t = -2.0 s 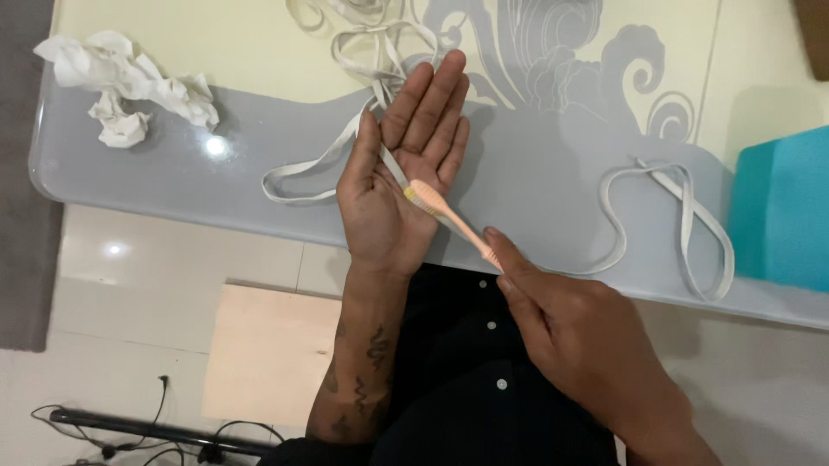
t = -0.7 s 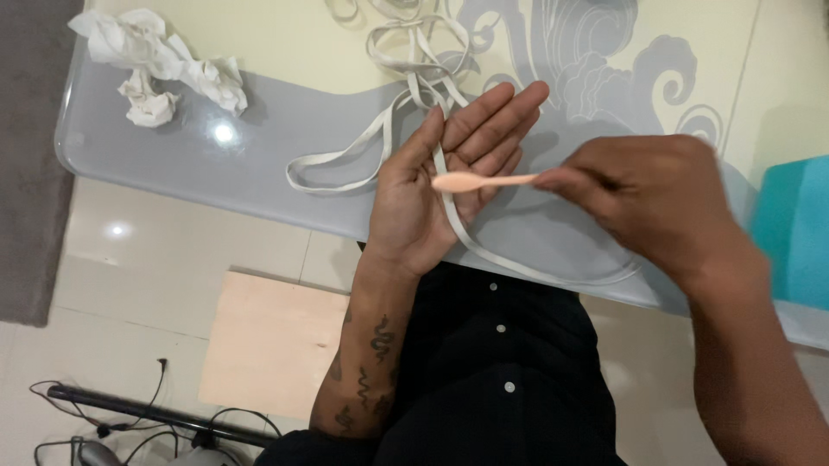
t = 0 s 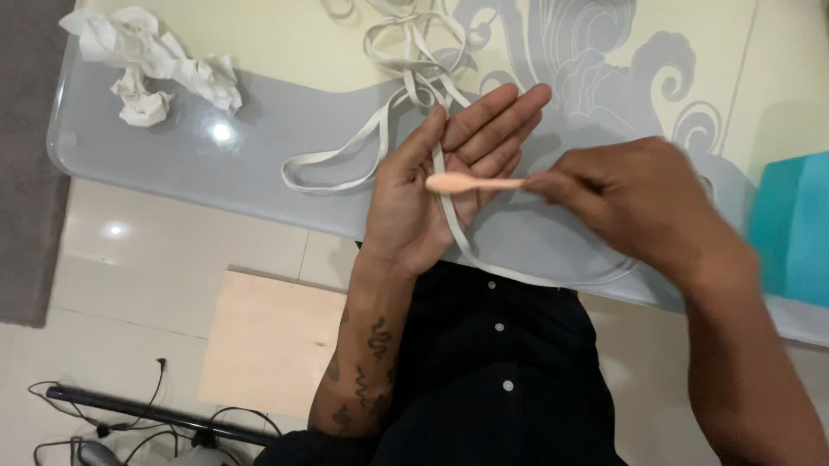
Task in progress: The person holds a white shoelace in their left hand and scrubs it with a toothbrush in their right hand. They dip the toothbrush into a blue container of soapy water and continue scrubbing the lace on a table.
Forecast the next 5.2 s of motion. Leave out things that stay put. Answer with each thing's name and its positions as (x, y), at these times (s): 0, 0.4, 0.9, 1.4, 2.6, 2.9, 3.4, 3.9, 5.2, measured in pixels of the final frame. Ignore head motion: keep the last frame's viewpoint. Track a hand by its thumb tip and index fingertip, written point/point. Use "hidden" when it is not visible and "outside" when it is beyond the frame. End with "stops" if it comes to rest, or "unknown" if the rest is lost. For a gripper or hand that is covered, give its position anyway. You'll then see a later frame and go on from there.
peach toothbrush: (500, 184) (499, 241) (530, 242) (494, 240) (490, 212) (513, 204) (511, 209) (634, 259) outside
white shoelace: (447, 202) (435, 184) (444, 181) (441, 175) (430, 169) (442, 183) (445, 182) (473, 192) (828, 169)
left hand: (439, 105)/(516, 93) (403, 96)/(477, 63) (410, 99)/(482, 63) (399, 98)/(472, 61) (417, 105)/(491, 77) (419, 104)/(497, 74) (422, 104)/(498, 75) (444, 105)/(520, 73) outside
right hand: (533, 186)/(546, 198) (518, 263)/(527, 238) (542, 238)/(543, 235) (512, 251)/(512, 229) (522, 247)/(501, 227) (552, 245)/(533, 223) (551, 249)/(525, 225) (664, 316)/(669, 247) outside

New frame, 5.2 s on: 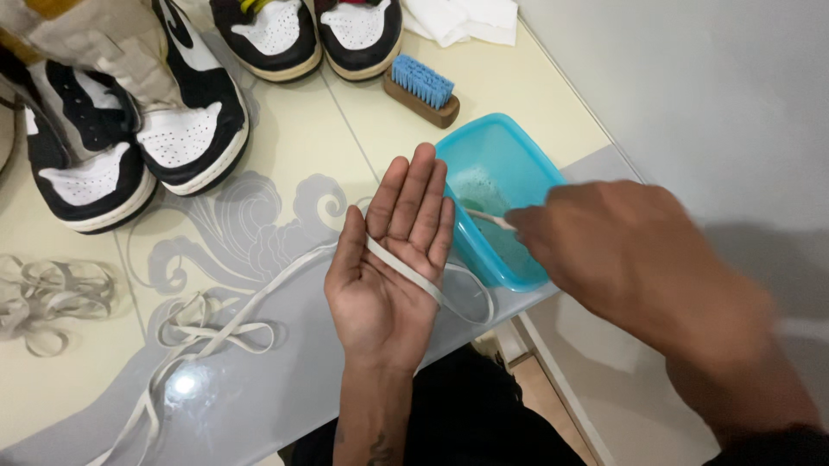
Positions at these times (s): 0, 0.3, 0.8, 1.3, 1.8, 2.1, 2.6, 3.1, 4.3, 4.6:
peach toothbrush: (503, 223) (623, 217) (665, 246) (661, 242) (670, 255) (624, 297) (397, 312) (358, 330) (269, 348) (321, 363)
white shoelace: (403, 269) (447, 263) (528, 251) (534, 242) (507, 252) (398, 264) (338, 291) (295, 316) (246, 355) (212, 352)
left hand: (354, 208)/(404, 163) (399, 195)/(455, 153) (490, 182)/(550, 144) (502, 176)/(561, 143) (478, 182)/(535, 154) (362, 198)/(419, 159) (303, 242)/(350, 206) (258, 267)/(303, 231) (185, 311)/(227, 265) (160, 315)/(192, 272)
right hand: (528, 236)/(566, 261) (692, 300)/(655, 228) (698, 320)/(687, 265) (687, 313)/(681, 261) (691, 327)/(684, 280) (644, 377)/(649, 318) (422, 357)/(414, 315) (386, 372)/(375, 333) (304, 381)/(281, 350) (361, 401)/(335, 362)

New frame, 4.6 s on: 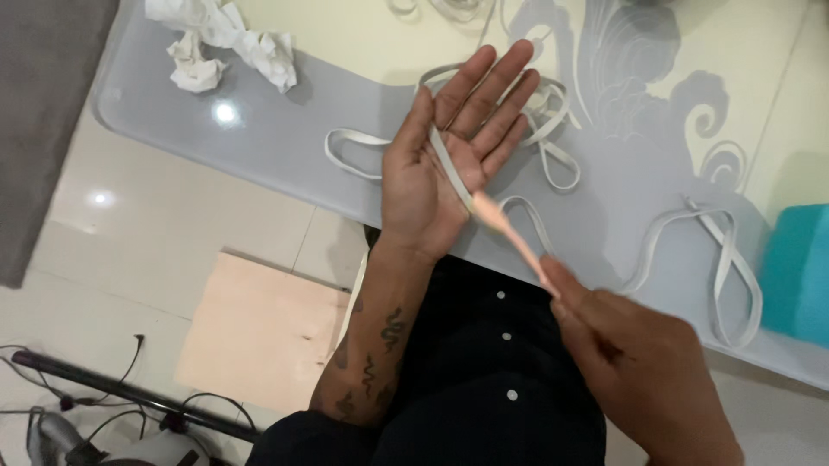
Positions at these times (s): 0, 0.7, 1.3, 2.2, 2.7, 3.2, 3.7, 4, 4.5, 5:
peach toothbrush: (523, 251) (482, 209) (490, 238) (484, 216) (479, 211) (479, 208) (465, 209) (509, 232) (518, 230) (503, 229)
white shoelace: (451, 172) (450, 187) (442, 166) (451, 190) (451, 186) (454, 186) (449, 191) (452, 178) (454, 183) (447, 177)
right hand: (561, 316)/(544, 260) (506, 264)/(497, 211) (516, 303)/(507, 246) (511, 275)/(501, 225) (505, 269)/(496, 217) (503, 272)/(491, 211) (490, 273)/(475, 210) (537, 307)/(523, 242) (543, 299)/(531, 237) (530, 297)/(517, 236)

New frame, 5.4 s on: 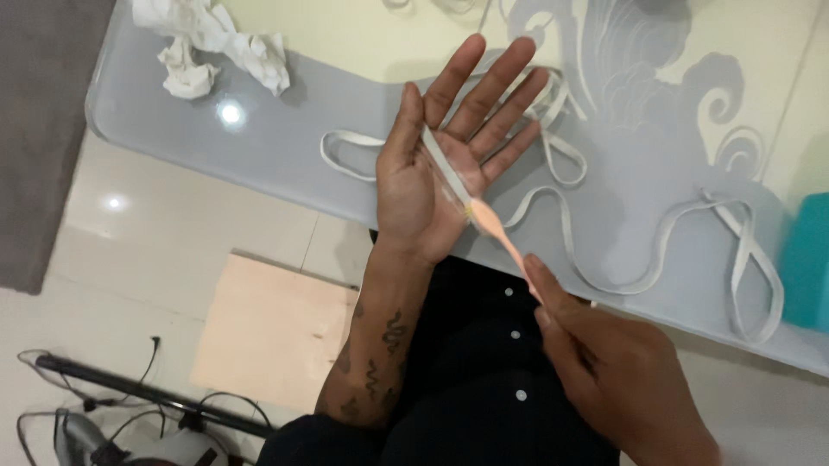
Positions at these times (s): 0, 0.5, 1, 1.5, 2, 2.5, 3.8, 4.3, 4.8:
peach toothbrush: (514, 256) (524, 241) (525, 237) (526, 240) (516, 221) (515, 219) (507, 253) stops
left hand: (414, 88)/(481, 42) (421, 87)/(501, 53) (423, 82)/(505, 47) (421, 85)/(506, 51) (415, 88)/(500, 60) (432, 85)/(515, 56) (433, 85)/(508, 55) (440, 89)/(519, 63) (437, 86)/(513, 58)
right hand: (544, 319)/(531, 261) (554, 307)/(541, 250) (554, 311)/(541, 245) (554, 313)/(542, 247) (549, 296)/(536, 230) (541, 286)/(530, 226) (536, 318)/(519, 255) (535, 323)/(520, 262) (539, 328)/(521, 258)

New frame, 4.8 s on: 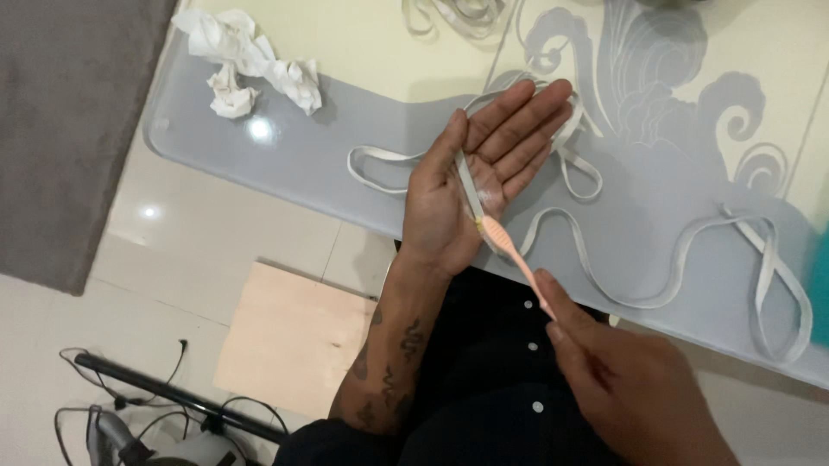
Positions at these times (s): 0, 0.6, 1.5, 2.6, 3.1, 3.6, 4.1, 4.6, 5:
peach toothbrush: (526, 273) (637, 236) (582, 228) (503, 218) (508, 230) (517, 242) (527, 261) (577, 236) (531, 206)
left hand: (465, 111)/(535, 85) (441, 109)/(512, 73) (440, 109)/(502, 69) (457, 111)/(526, 79) (461, 113)/(530, 84) (459, 111)/(533, 80) (465, 117)/(543, 92) (449, 112)/(514, 73) (450, 118)/(525, 83)
right hand: (558, 342)/(541, 273) (597, 290)/(630, 246) (571, 271)/(591, 229) (531, 280)/(522, 224) (536, 290)/(525, 234) (548, 304)/(532, 248) (563, 324)/(545, 264) (595, 274)/(595, 257) (565, 262)/(561, 207)

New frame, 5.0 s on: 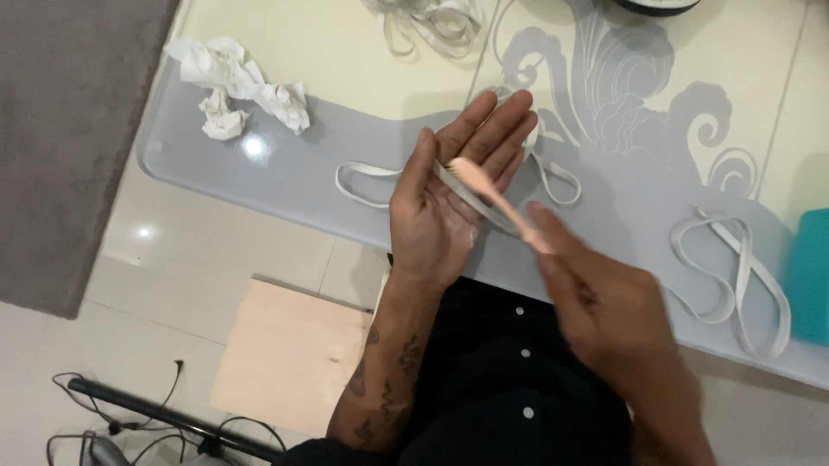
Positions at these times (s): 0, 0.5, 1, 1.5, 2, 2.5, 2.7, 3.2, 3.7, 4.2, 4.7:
peach toothbrush: (510, 212) (505, 220) (493, 236) (489, 239) (505, 247) (501, 257) (533, 233) (531, 228) (548, 246) (595, 244) (537, 257)
white shoelace: (464, 194) (462, 205) (457, 211) (454, 215) (451, 191) (449, 194) (457, 204) (457, 207) (448, 205) (457, 196) (452, 196)
left hand: (427, 132)/(497, 98) (445, 131)/(527, 112) (444, 127)/(512, 104) (439, 127)/(506, 103) (441, 125)/(511, 97) (439, 130)/(509, 104) (440, 127)/(515, 105) (440, 130)/(514, 105) (418, 127)/(489, 93) (418, 126)/(480, 89) (413, 126)/(490, 95)
right hand: (545, 265)/(538, 213) (537, 276)/(526, 225) (522, 283)/(512, 235) (519, 289)/(504, 241) (540, 296)/(521, 253) (535, 307)/(514, 261) (569, 292)/(553, 239) (561, 281)/(550, 236) (567, 283)/(561, 244) (603, 294)/(609, 255) (578, 306)/(559, 266)

